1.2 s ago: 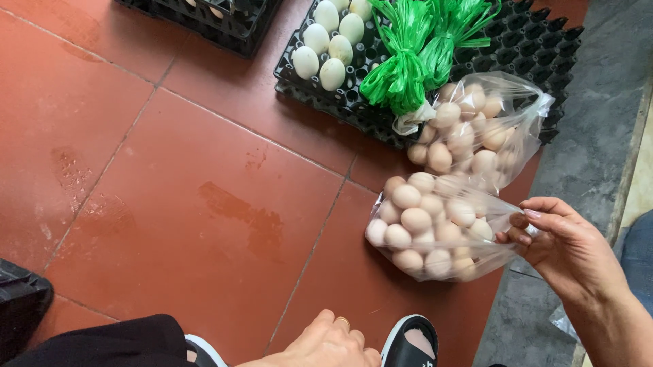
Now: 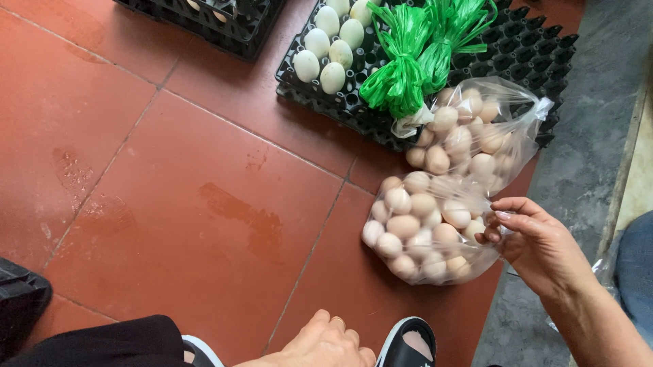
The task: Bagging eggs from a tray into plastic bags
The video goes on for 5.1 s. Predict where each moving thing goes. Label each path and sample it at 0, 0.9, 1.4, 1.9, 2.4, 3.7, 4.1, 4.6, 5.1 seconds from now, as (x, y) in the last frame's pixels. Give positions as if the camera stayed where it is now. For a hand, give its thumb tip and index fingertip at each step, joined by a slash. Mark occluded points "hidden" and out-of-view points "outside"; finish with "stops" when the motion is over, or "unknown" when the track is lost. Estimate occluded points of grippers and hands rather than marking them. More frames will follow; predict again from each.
right hand: (507, 215)/(497, 203) (487, 222)/(478, 210) (482, 224)/(474, 214) (480, 225)/(472, 215) (479, 225)/(471, 215) (478, 227)/(469, 214) (478, 227)/(468, 215) (485, 227)/(473, 213) (484, 236)/(474, 210)

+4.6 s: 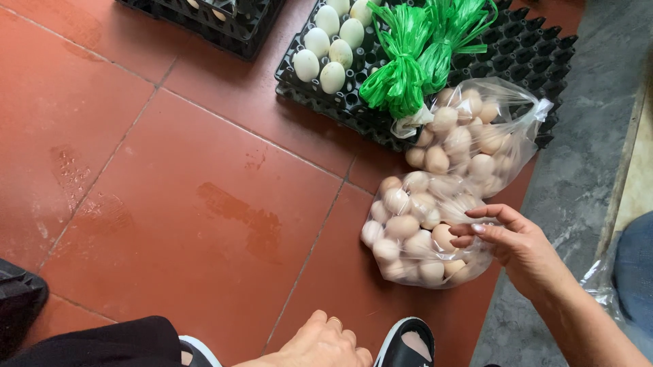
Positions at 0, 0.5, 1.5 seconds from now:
right hand: (484, 227)/(471, 212) (482, 235)/(473, 210) (500, 238)/(504, 203)

